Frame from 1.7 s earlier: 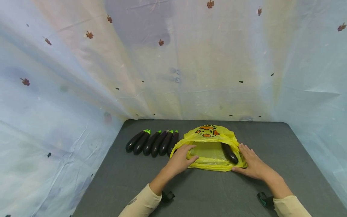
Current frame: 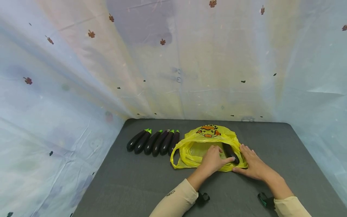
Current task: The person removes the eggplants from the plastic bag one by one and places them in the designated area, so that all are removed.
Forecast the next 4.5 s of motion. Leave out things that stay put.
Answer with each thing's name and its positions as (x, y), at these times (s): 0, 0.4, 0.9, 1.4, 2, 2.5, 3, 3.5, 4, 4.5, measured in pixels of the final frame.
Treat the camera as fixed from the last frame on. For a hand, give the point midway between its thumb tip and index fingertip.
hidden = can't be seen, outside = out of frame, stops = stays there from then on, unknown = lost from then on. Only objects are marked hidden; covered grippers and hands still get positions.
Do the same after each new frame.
long dark purple eggplant: (229, 151) (229, 151) (229, 151) (229, 151) (227, 148) (225, 147) (222, 146) (217, 146) (212, 148) (206, 148)
left hand: (227, 157) (229, 159) (228, 155) (228, 155) (224, 158) (222, 154) (218, 154) (210, 151) (202, 151) (196, 151)

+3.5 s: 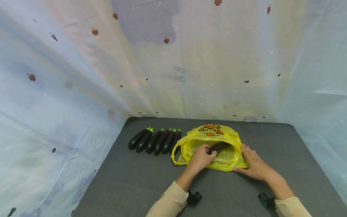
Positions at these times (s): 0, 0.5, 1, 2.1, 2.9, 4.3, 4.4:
long dark purple eggplant: (219, 146) (214, 147) (208, 148) (185, 136) (155, 126) (132, 130) (132, 132)
left hand: (212, 151) (204, 150) (197, 150) (171, 140) (143, 132) (120, 138) (121, 138)

